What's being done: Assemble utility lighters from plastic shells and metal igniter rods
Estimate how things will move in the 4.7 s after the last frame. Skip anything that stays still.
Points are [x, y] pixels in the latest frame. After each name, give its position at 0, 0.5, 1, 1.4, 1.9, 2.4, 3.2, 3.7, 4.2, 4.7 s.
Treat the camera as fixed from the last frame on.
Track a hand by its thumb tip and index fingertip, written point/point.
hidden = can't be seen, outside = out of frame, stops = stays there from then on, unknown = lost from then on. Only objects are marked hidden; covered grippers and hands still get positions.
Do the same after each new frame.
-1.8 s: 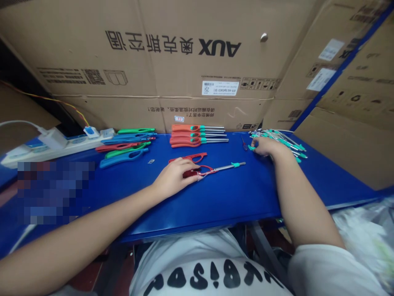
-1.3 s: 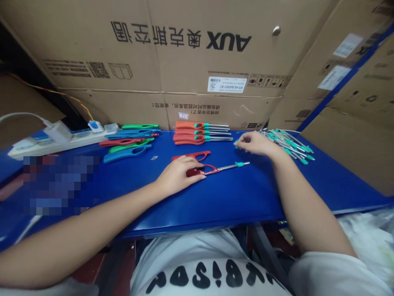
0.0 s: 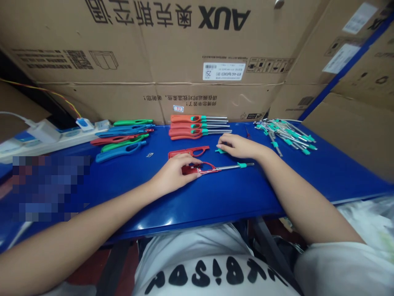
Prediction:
red lighter body with metal rod: [207, 169] [206, 170] [203, 171] [202, 171] [202, 171] [201, 172] [199, 173] [200, 171] [202, 170] [204, 170]
small green plastic trigger: [220, 150] [218, 153] [202, 169] [202, 168] [202, 168] [200, 169] [198, 169] [199, 169] stops
left hand: [201, 174]/[203, 163] [197, 175]/[200, 166] [198, 176]/[197, 171] stops
right hand: [218, 146]/[220, 150] [220, 156]/[225, 156] [211, 168]/[210, 171] [209, 166]/[209, 170] [209, 165]/[210, 168] [210, 168]/[210, 171] [208, 171]/[209, 176] [203, 173]/[204, 164] [212, 173]/[209, 163] [214, 170]/[217, 168]

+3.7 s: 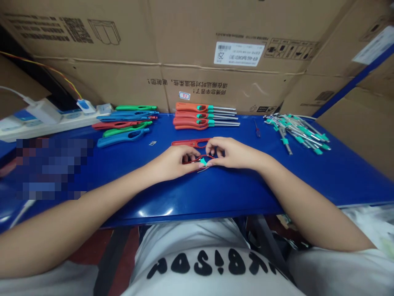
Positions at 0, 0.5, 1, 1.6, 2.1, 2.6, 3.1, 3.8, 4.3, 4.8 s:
red lighter body with metal rod: [204, 163] [206, 163] [208, 162] [215, 160] [216, 159] [215, 160] [212, 160] [214, 160] [213, 160] [204, 161]
small green plastic trigger: [203, 161] [204, 163] [206, 161] [213, 159] [213, 158] [212, 158] stops
small piezo igniter with wire: hidden hidden hidden hidden hidden hidden [250, 128] [274, 115] [248, 112] [196, 140]
small igniter with loose wires: hidden hidden hidden hidden hidden hidden [236, 128] [257, 123] [261, 128] [261, 128]
left hand: [206, 166]/[202, 161] [205, 165]/[202, 162] [202, 162]/[202, 161] [203, 162]/[206, 159] [199, 163]/[207, 160] [199, 165]/[204, 161] [200, 160]/[206, 151] [201, 163]/[208, 156] [205, 160]/[207, 151] [202, 144]/[201, 144]
right hand: [207, 165]/[208, 156] [216, 166]/[214, 156] [219, 163]/[222, 161] [225, 165]/[229, 163] [290, 129]/[291, 127] [281, 134]/[287, 130] [259, 126]/[262, 129] [279, 112]/[280, 114] [254, 110]/[254, 113] [200, 149]/[203, 148]

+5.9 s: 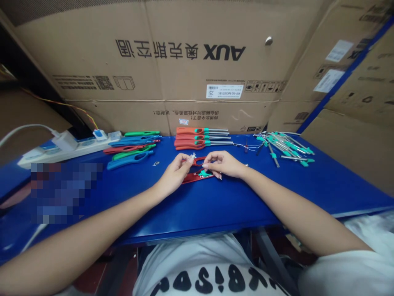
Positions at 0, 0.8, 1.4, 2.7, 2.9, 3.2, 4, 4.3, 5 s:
small piezo igniter with wire: [193, 158] [198, 164] [199, 166] [202, 167] [202, 166] [202, 167] [202, 168] [201, 166] [198, 176]
left hand: [196, 158]/[191, 163] [201, 166]/[200, 168] [202, 166]/[201, 169] [203, 168]/[203, 170] [202, 168]/[203, 171] [203, 168]/[203, 173] [203, 170]/[201, 176] [201, 167]/[200, 171] [198, 181]/[197, 177]
right hand: [202, 167]/[205, 167] [205, 163]/[207, 165] [205, 163]/[206, 165] [203, 164]/[207, 167] [202, 165]/[206, 167] [200, 166]/[205, 168] [201, 168]/[207, 168] [202, 163]/[208, 167] [205, 159]/[205, 154]

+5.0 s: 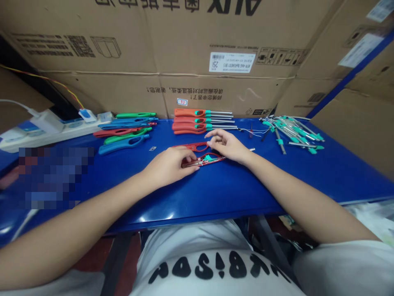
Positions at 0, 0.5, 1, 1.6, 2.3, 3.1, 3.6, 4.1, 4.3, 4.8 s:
red plastic cover shell: [193, 147] [193, 147] [193, 147] [193, 147] [193, 147] [193, 147] [193, 147] [193, 147] [195, 147] [201, 146]
left hand: [198, 167]/[197, 163] [197, 169]/[199, 166] [197, 168]/[198, 166] [201, 168]/[209, 165] [201, 167]/[210, 165] [199, 166]/[209, 165] [198, 166]/[209, 164] [198, 165]/[207, 165] [200, 165]/[204, 163] [191, 152]/[195, 142]
right hand: [206, 144]/[206, 139] [202, 160]/[200, 151] [204, 155]/[202, 151] [218, 161]/[217, 160] [218, 161]/[217, 161] [219, 159]/[218, 159] [216, 161]/[220, 160] [218, 152]/[216, 151] [215, 151]/[206, 148] [212, 144]/[218, 145]

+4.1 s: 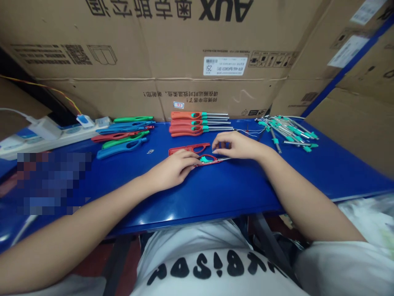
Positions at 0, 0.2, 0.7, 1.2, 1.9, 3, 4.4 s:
red lighter body with metal rod: [207, 160] [209, 161] [205, 162] [205, 162] [203, 164] [201, 164] [203, 147]
red plastic cover shell: [190, 149] [191, 148] [196, 147] [198, 154] [198, 160] [196, 160] [198, 148]
left hand: [195, 166]/[204, 166] [198, 166]/[201, 164] [188, 154]/[192, 144] [190, 160]/[195, 152] [190, 166]/[195, 159] [191, 167]/[194, 160] [191, 156]/[192, 148]
right hand: [215, 153]/[213, 152] [212, 152]/[203, 149] [208, 145]/[214, 146] [205, 158]/[201, 150] [208, 166]/[202, 157] [207, 167]/[206, 159] [211, 149]/[213, 148]

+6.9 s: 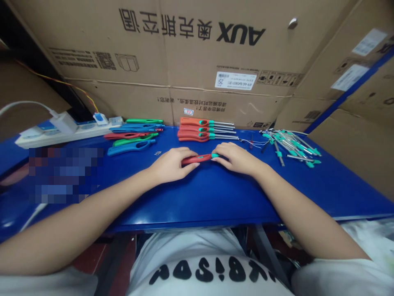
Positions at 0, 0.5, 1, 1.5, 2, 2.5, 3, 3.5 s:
red lighter body with metal rod: [205, 158] [204, 160] [205, 161] [204, 160] [212, 164] [212, 163] [214, 163] [219, 167]
red plastic cover shell: [198, 159] [196, 160] [197, 162] [197, 162] [202, 164] [201, 164] [202, 164] [208, 168]
small green plastic trigger: hidden hidden hidden [201, 159] [209, 164] [209, 164] [210, 163] [217, 167]
small dark red part: [251, 145] [251, 145] [251, 145] [251, 145] [262, 134] [272, 124] [282, 115] [244, 129]
left hand: [199, 164]/[200, 158] [198, 166]/[199, 161] [198, 166]/[201, 163] [196, 165]/[199, 160] [195, 170]/[198, 160] [196, 170]/[197, 161] [195, 171]/[197, 162] [197, 175]/[204, 168]
right hand: [212, 159]/[213, 159] [213, 160]/[212, 159] [214, 159]/[212, 159] [212, 161]/[211, 162] [235, 148]/[242, 147] [253, 146]/[257, 146] [275, 115]/[277, 117] [239, 133]/[241, 133]

